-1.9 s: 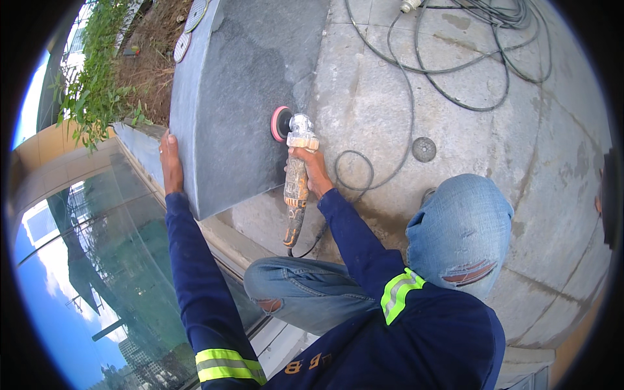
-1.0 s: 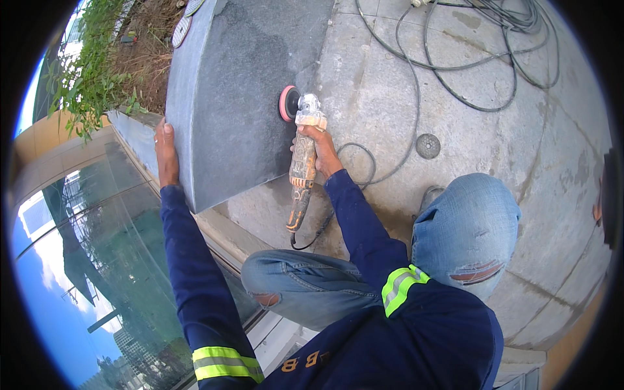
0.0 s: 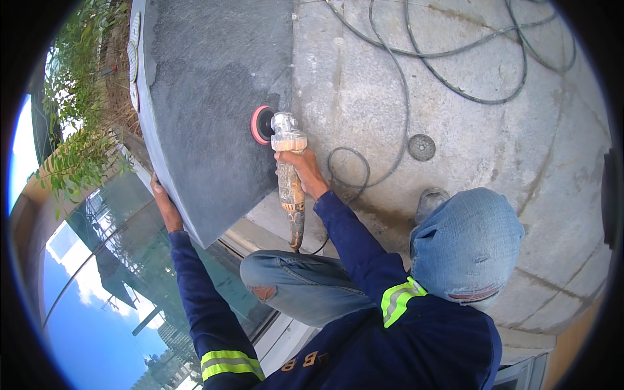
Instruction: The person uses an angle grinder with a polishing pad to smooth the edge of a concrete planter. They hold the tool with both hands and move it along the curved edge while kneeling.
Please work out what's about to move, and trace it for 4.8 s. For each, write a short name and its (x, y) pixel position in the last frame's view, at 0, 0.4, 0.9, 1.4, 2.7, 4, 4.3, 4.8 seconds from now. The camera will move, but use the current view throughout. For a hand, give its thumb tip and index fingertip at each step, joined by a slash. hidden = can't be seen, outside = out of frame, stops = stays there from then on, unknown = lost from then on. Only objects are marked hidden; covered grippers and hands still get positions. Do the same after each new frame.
orange angle grinder with pink polishing pad: (289, 173) (295, 162) (292, 149) (288, 143) (294, 158) (277, 162) (289, 148) (293, 145)
right hand: (281, 152)/(282, 146) (285, 147)/(286, 141) (282, 130)/(283, 125) (277, 124)/(279, 117) (282, 140)/(283, 132) (261, 140)/(261, 125) (277, 127)/(278, 119) (284, 123)/(286, 119)

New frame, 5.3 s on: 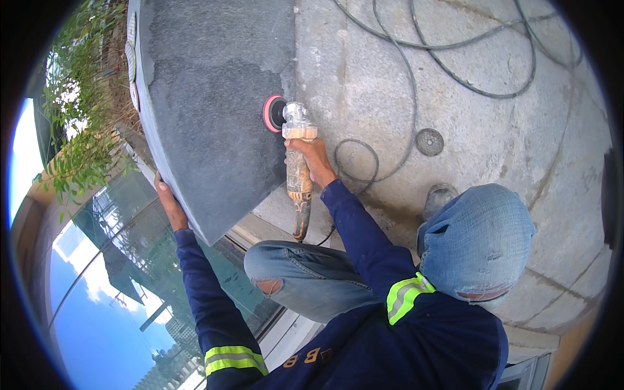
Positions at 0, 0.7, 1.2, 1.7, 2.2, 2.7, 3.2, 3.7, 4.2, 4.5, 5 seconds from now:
orange angle grinder with pink polishing pad: (296, 163) (297, 158) (296, 148) (294, 152) (298, 158) (296, 156) (294, 154) (298, 143) (296, 162) (294, 152) (300, 164)
right hand: (288, 143)/(290, 138) (290, 136)/(290, 133) (291, 124)/(290, 123) (289, 129)/(288, 126) (292, 135)/(291, 133) unknown

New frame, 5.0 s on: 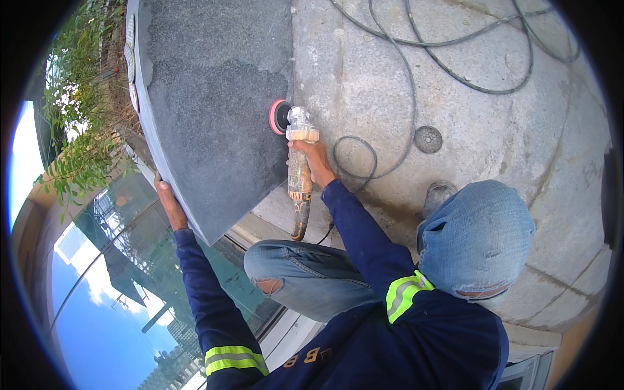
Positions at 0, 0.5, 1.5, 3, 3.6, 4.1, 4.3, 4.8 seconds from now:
orange angle grinder with pink polishing pad: (299, 164) (289, 144) (293, 143) (294, 170) (287, 157) (284, 158) (284, 152) (284, 150)
left hand: (161, 183)/(160, 168) (161, 183)/(161, 168) (162, 181)/(161, 167) (300, 236)/(284, 224) (290, 223)/(282, 222) (284, 226)/(278, 224) (283, 220)/(277, 219) (282, 220)/(277, 217)
right hand: (291, 145)/(291, 142) (280, 122)/(282, 117) (284, 120)/(285, 115) (289, 148)/(288, 146) (286, 132)/(285, 132) (283, 132)/(282, 132) (284, 126)/(283, 126) (285, 123)/(283, 123)

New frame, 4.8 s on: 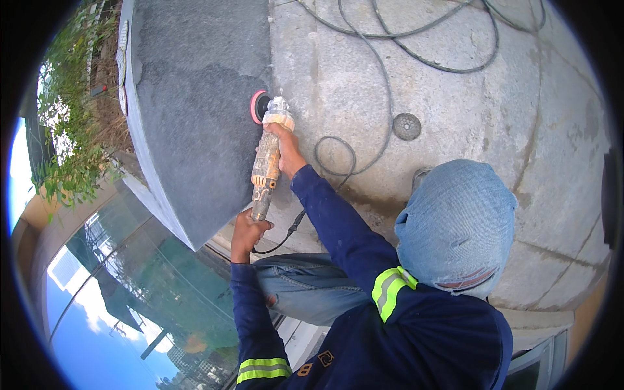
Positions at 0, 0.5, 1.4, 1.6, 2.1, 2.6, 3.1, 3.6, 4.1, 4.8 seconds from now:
orange angle grinder with pink polishing pad: (267, 154) (267, 153) (266, 149) (266, 151) (266, 151) (266, 171) (267, 169) (267, 163) (265, 163) (268, 195)
left hand: (269, 225)/(264, 222) (268, 223)/(262, 220) (265, 219)/(259, 216) (266, 222)/(260, 220) (264, 222)/(257, 220) (267, 241)/(261, 236) (267, 239)/(262, 233) (267, 233)/(262, 226) (266, 232)/(260, 226) (264, 263)/(260, 255)
right hand: (266, 127)/(265, 129) (266, 125)/(264, 127) (267, 119)/(265, 122) (266, 122)/(265, 124) (266, 124)/(266, 126) (265, 143)/(264, 145) (267, 141)/(266, 143) (268, 136)/(267, 138) (268, 134)/(266, 136) (268, 170)/(267, 171)

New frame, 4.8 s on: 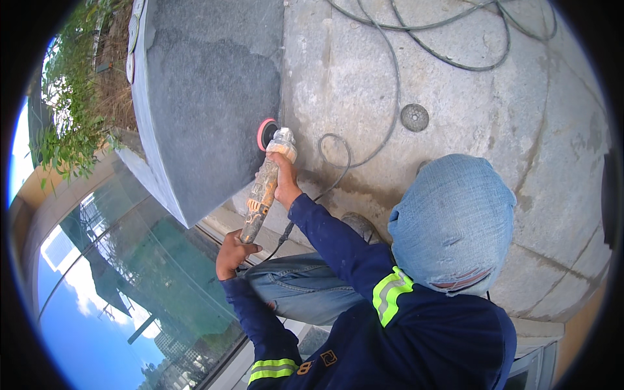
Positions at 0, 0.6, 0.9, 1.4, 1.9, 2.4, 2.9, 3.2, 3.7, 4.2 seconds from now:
orange angle grinder with pink polishing pad: (267, 178) (269, 173) (269, 164) (269, 161) (267, 168) (268, 165) (267, 157) (267, 142) (269, 178) (269, 173)
left hand: (258, 249)/(254, 241) (263, 240)/(257, 233) (263, 234)/(258, 226) (262, 231)/(257, 225) (262, 238)/(256, 232) (262, 234)/(256, 229) (261, 227)/(254, 222) (261, 213)/(254, 206) (262, 245)/(254, 241) (263, 242)/(256, 236)
right hand: (269, 153)/(268, 154) (272, 145)/(270, 147) (274, 136)/(271, 139) (273, 135)/(271, 135) (272, 141)/(269, 142) (273, 137)/(271, 139) (272, 128)/(270, 129) (271, 111)/(269, 113) (273, 150)/(271, 152) (273, 147)/(271, 147)

